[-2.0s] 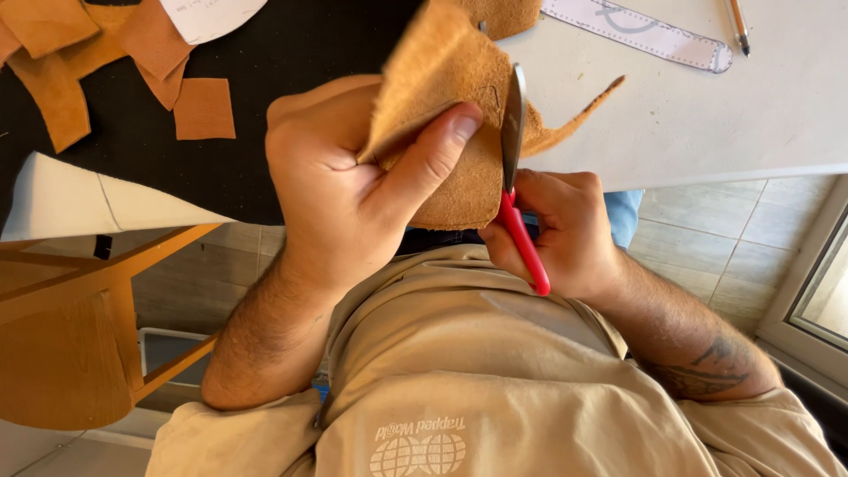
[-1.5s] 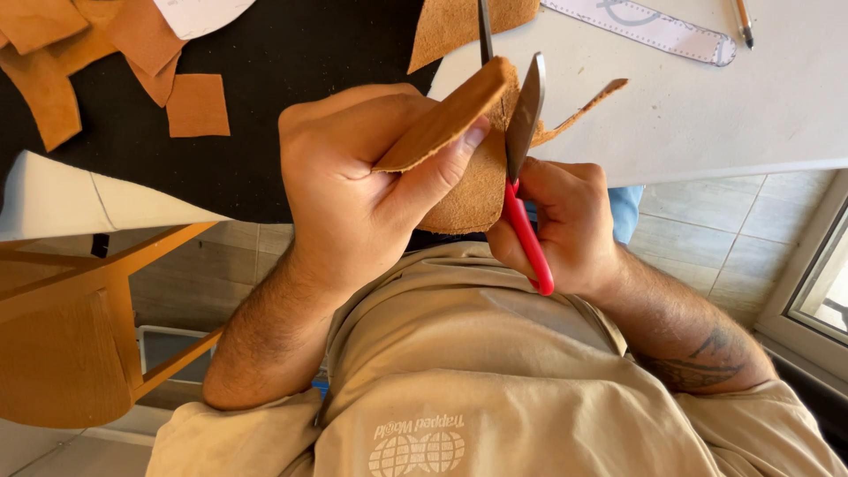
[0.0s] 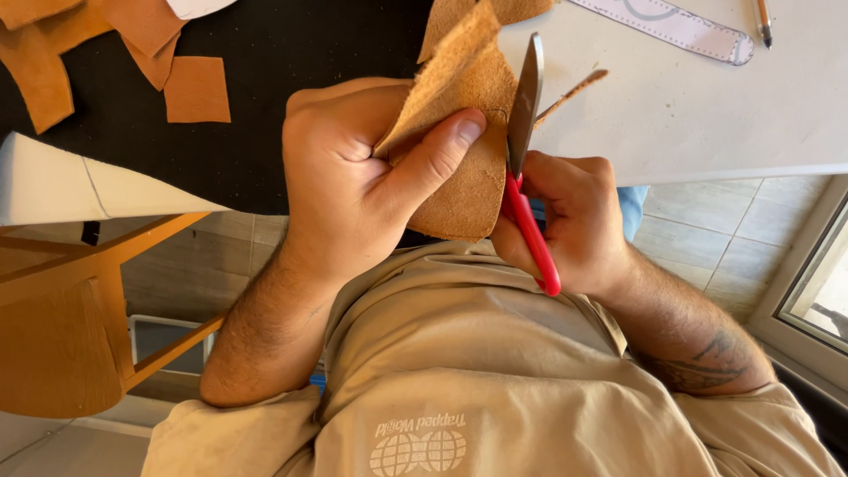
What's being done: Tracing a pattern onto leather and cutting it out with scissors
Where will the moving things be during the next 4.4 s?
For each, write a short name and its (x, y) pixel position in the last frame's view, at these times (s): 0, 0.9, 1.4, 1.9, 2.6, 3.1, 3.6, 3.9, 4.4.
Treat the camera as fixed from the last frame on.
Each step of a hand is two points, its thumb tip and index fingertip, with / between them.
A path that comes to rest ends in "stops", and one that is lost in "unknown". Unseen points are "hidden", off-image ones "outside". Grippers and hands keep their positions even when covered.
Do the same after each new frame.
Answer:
red-handled scissors: (514, 175) (514, 174) (522, 156) (521, 154) (518, 156) (529, 173) (529, 192) (525, 194) (543, 158)
tan leather piece with traced outline: (457, 133) (448, 127) (481, 84) (487, 85) (471, 93) (498, 94) (501, 104) (493, 101) (472, 61)
left hand: (477, 112)/(390, 171) (474, 110)/(381, 164) (455, 118)/(427, 97) (495, 103)/(482, 69) (481, 110)/(463, 70) (500, 121)/(496, 102) (493, 136)/(491, 123) (489, 141)/(485, 115) (395, 38)/outside
right hand: (511, 211)/(537, 216) (494, 202)/(529, 222) (484, 202)/(504, 207) (484, 199)/(512, 202) (484, 194)/(511, 197) (508, 210)/(506, 185) (514, 225)/(508, 202) (516, 229)/(510, 204) (515, 202)/(512, 189)

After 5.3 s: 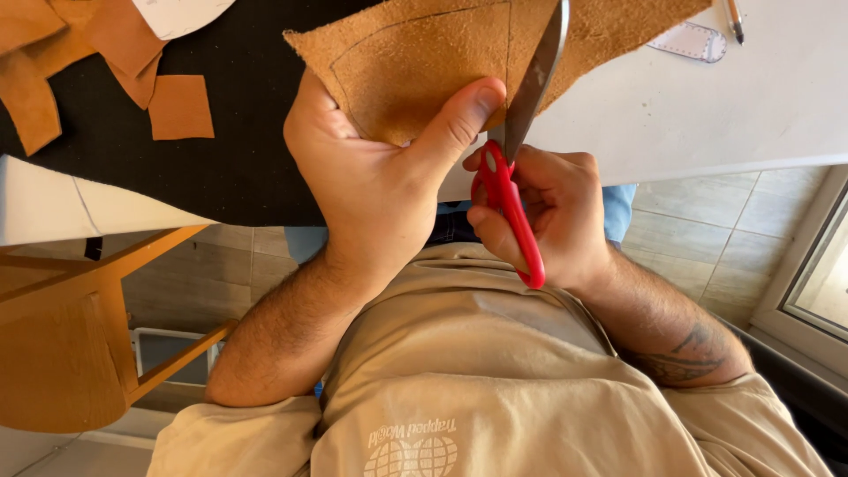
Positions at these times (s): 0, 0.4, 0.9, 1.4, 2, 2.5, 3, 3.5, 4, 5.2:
red-handled scissors: (505, 154) (500, 160) (492, 163) (492, 166) (501, 176) (495, 196) (492, 202) (494, 196) (495, 193) (496, 202)
tan leather piece with traced outline: (444, 64) (439, 73) (424, 71) (425, 77) (453, 106) (455, 142) (447, 168) (449, 165) (446, 165) (429, 181)
left hand: (488, 84)/(422, 41) (483, 91)/(420, 50) (466, 94)/(408, 54) (473, 101)/(407, 63) (451, 60)/(398, 76) (462, 113)/(373, 142) (467, 116)/(392, 151) (473, 116)/(403, 146) (473, 117)/(398, 144) (446, 116)/(351, 155)
right hand: (476, 211)/(474, 174) (475, 207)/(476, 184) (469, 207)/(470, 188) (478, 207)/(470, 189) (485, 214)/(476, 190) (473, 227)/(468, 200) (463, 238)/(490, 232) (469, 235)/(497, 225) (477, 230)/(474, 205) (473, 238)/(498, 236)

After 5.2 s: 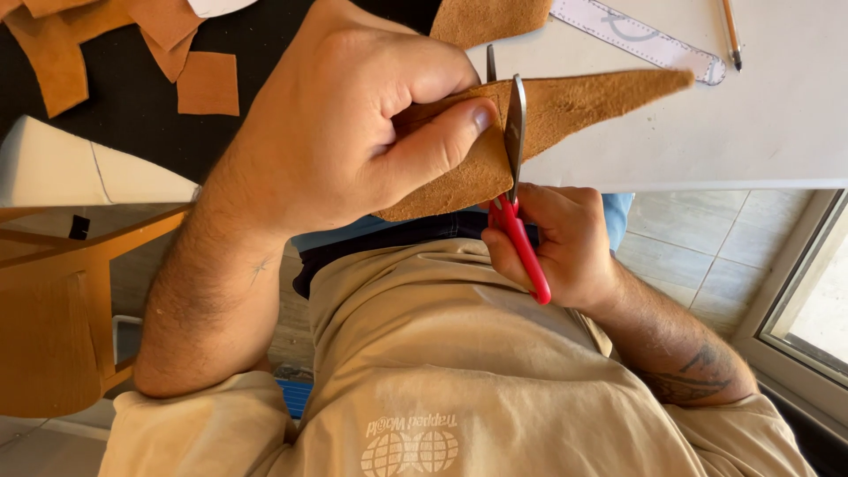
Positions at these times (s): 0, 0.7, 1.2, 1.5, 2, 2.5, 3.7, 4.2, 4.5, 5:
red-handled scissors: (510, 199) (510, 196) (502, 203) (506, 200) (508, 198) (510, 194) (622, 67) (739, 31) (711, 93) (550, 182)
tan leather piece with traced outline: (466, 162) (463, 169) (454, 175) (452, 188) (456, 191) (452, 205) (440, 108) (524, 100) (509, 92) (445, 57)
left hand: (487, 103)/(396, 131) (490, 121)/(418, 140) (471, 123)/(384, 148) (485, 136)/(420, 162) (485, 136)/(412, 160) (488, 152)/(422, 169) (513, 54)/(449, 67) (476, 64)/outside (506, 125)/(452, 14) (506, 121)/(480, 60)
right hand: (486, 231)/(509, 231) (492, 223)/(511, 226) (483, 229)/(514, 237) (485, 230)/(520, 235) (498, 221)/(527, 235) (491, 216)/(519, 230) (548, 135)/(552, 74) (609, 104)/(640, 40) (575, 142)/(622, 75) (510, 239)/(511, 174)

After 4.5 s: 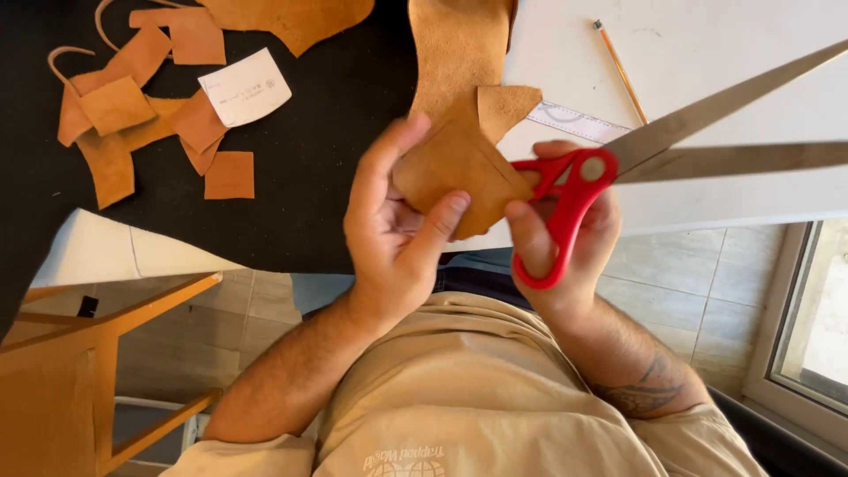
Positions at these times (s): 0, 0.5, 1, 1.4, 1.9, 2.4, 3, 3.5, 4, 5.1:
red-handled scissors: (604, 164) (504, 236) (488, 245) (489, 246) (486, 245) (484, 243) (486, 243) (482, 241) (481, 241) (476, 238)
tan leather piece with traced outline: (460, 172) (407, 155) (427, 157) (425, 154) (417, 156) (411, 157) (409, 154) (402, 154) (400, 159) (402, 174)
left hand: (458, 196)/(412, 124) (454, 193)/(431, 155) (469, 194)/(449, 172) (468, 193)/(448, 168) (461, 192)/(440, 168) (444, 189)/(435, 162) (448, 186)/(433, 158) (441, 185)/(427, 156) (430, 183)/(417, 147) (430, 174)/(384, 130)
right hand: (514, 204)/(544, 154) (478, 283)/(474, 231) (467, 286)/(484, 275) (476, 280)/(485, 269) (471, 280)/(487, 270) (474, 277)/(471, 255) (480, 276)/(471, 255) (478, 274)/(470, 253) (479, 276)/(470, 258) (474, 270)/(463, 253)

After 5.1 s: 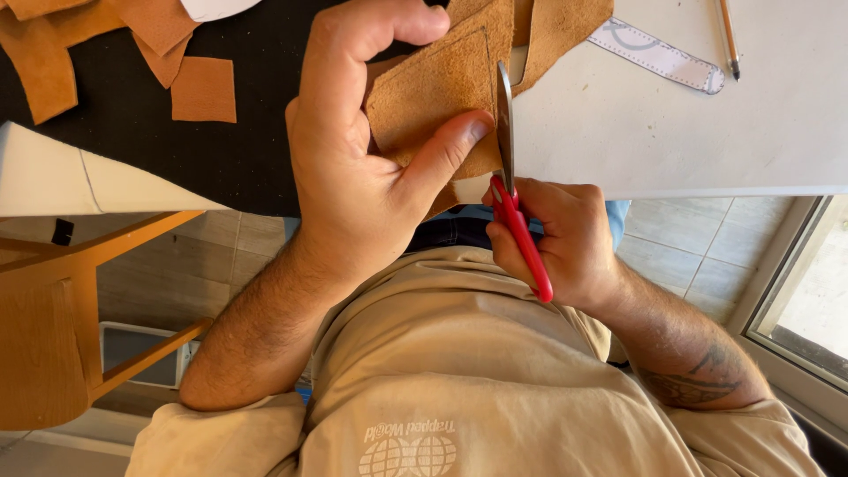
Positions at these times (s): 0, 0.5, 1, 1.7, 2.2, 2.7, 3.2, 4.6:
red-handled scissors: (506, 189) (504, 192) (510, 186) (511, 189) (510, 189) (515, 183) (512, 183) (519, 173)
tan leather piece with traced outline: (441, 101) (440, 110) (446, 118) (444, 124) (444, 137) (457, 152) (455, 156) (467, 160)
left hand: (479, 104)/(422, 29) (465, 88)/(396, 7) (477, 99)/(440, 35) (474, 101)/(435, 41) (466, 86)/(410, 11) (484, 103)/(450, 64) (483, 106)/(443, 68) (493, 92)/(450, 51)
right hand: (501, 228)/(489, 207) (495, 229)/(488, 210) (486, 225)/(515, 224) (496, 218)/(525, 224) (494, 223)/(517, 224) (492, 225)/(531, 221) (499, 211)/(529, 222) (502, 210)/(532, 214)

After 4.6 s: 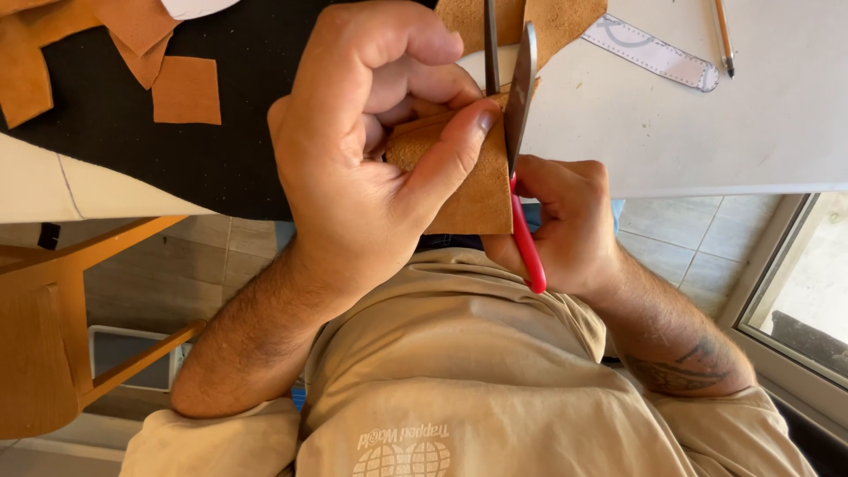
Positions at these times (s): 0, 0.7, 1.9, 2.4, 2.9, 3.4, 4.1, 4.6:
red-handled scissors: (514, 175) (523, 144) (540, 192) (536, 192) (535, 197) (533, 198) (513, 201) (509, 198)
tan leather piece with traced outline: (461, 167) (466, 136) (497, 128) (492, 136) (484, 143) (480, 142) (448, 139) (446, 134)
left hand: (487, 97)/(441, 55) (495, 54)/(440, 28) (484, 95)/(498, 91) (481, 110)/(494, 101) (476, 118)/(489, 105) (467, 121)/(487, 72) (490, 102)/(466, 68) (480, 91)/(429, 101)
right hand: (497, 213)/(527, 217) (500, 195)/(529, 202) (526, 235)/(518, 203) (519, 230)/(516, 198) (524, 232)/(519, 211) (526, 233)/(519, 211) (508, 240)/(501, 220) (501, 241)/(495, 216)

